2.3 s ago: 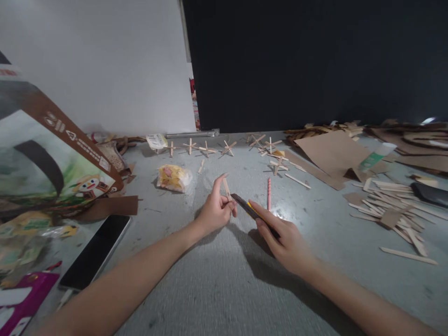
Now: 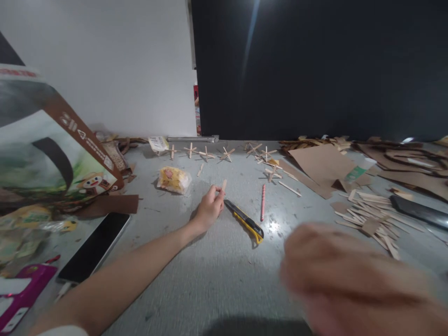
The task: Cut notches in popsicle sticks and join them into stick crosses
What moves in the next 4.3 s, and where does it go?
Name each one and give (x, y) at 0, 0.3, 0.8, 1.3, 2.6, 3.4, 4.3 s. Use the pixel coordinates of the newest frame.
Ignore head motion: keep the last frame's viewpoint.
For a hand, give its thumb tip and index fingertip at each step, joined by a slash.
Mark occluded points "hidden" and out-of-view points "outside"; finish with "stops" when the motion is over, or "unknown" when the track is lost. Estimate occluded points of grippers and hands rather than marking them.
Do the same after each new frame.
yellow and black utility knife: (246, 222) (241, 219) (258, 200) (254, 194) (277, 207) stops
wooden popsicle stick: (223, 189) (226, 190) (228, 196) (229, 210) (239, 211) stops
left hand: (226, 189)/(223, 196) (226, 191)/(224, 198) (229, 200)/(233, 197) (228, 203)/(233, 198) (237, 221)/(246, 201) (237, 222)/(242, 198) (239, 224)/(242, 199)
right hand: (298, 278)/(268, 279) (237, 225)/(232, 218) (254, 197)/(247, 192) (255, 201)/(251, 192) (253, 201)/(250, 214) stops

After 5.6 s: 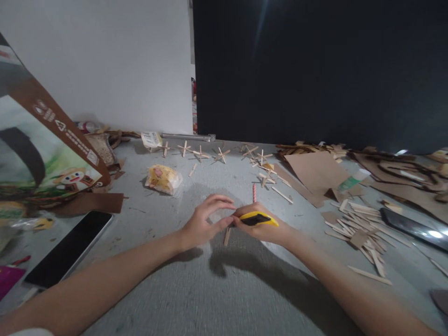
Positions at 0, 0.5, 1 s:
left hand: (233, 217)/(236, 211) (246, 223)/(250, 213) (253, 218)/(252, 213)
right hand: (232, 217)/(243, 230) (233, 223)/(237, 229) (261, 218)/(256, 220)

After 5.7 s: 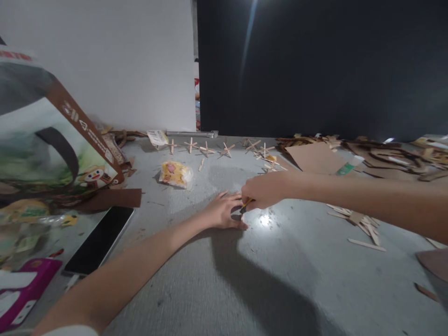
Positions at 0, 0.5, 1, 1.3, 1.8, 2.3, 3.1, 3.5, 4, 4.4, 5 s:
yellow and black utility knife: hidden (256, 213) (258, 205) (257, 209) (256, 203) (253, 204) (256, 201) stops
wooden popsicle stick: (243, 217) (242, 215) (243, 216) (243, 216) (238, 204) (232, 193) (238, 193) stops
left hand: (249, 231)/(248, 207) (251, 231)/(249, 206) (251, 232)/(249, 206) (252, 231)/(249, 207) (252, 222)/(243, 190) (236, 201)/(242, 191) (237, 199)/(243, 195) (239, 200)/(245, 196) stops

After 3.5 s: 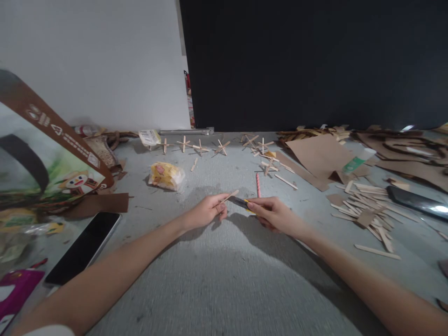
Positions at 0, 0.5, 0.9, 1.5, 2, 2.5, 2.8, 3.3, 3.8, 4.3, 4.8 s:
wooden popsicle stick: (230, 196) (228, 196) (229, 196) (228, 195) (227, 191) (235, 209) stops
left hand: (230, 204)/(238, 198) (232, 203)/(238, 200) (229, 203)/(237, 203) (230, 203)/(237, 202) (230, 200)/(236, 193) (239, 220)/(244, 214) (239, 222)/(242, 218) (235, 222)/(240, 221) (235, 219)/(240, 210) (236, 220)/(242, 207) (234, 220)/(240, 205)
right hand: (247, 204)/(242, 213) (247, 208)/(239, 207) (245, 206)/(244, 216) (244, 202)/(242, 212) (246, 201)/(241, 206) (239, 207)/(240, 209) (238, 207)/(240, 213) stops

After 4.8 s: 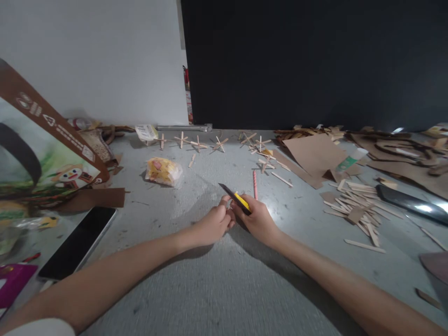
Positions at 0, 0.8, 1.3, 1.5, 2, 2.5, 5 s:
yellow and black utility knife: (237, 200) (247, 194) (238, 201) (237, 199) (236, 202) (253, 192) hidden
wooden popsicle stick: (230, 204) (227, 191) (217, 190) (220, 193) (222, 198) (230, 194) (228, 206)
left hand: (230, 216)/(237, 201) (231, 201)/(230, 184) (227, 193)/(222, 201) (231, 198)/(225, 203) (234, 202)/(231, 205) (226, 191)/(218, 205) (231, 217)/(235, 196)
right hand: (233, 204)/(235, 209) (238, 199)/(238, 205) (228, 209)/(233, 213) (226, 212)/(231, 211) (228, 212)/(231, 212) (241, 196)/(242, 202) unknown

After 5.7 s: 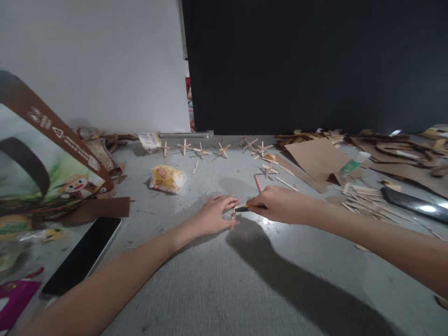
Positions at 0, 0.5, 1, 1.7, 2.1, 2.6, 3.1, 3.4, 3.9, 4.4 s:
yellow and black utility knife: (253, 208) (246, 208) (246, 208) (242, 208) (244, 207) (240, 209) (248, 209) (253, 209) (252, 208) hidden

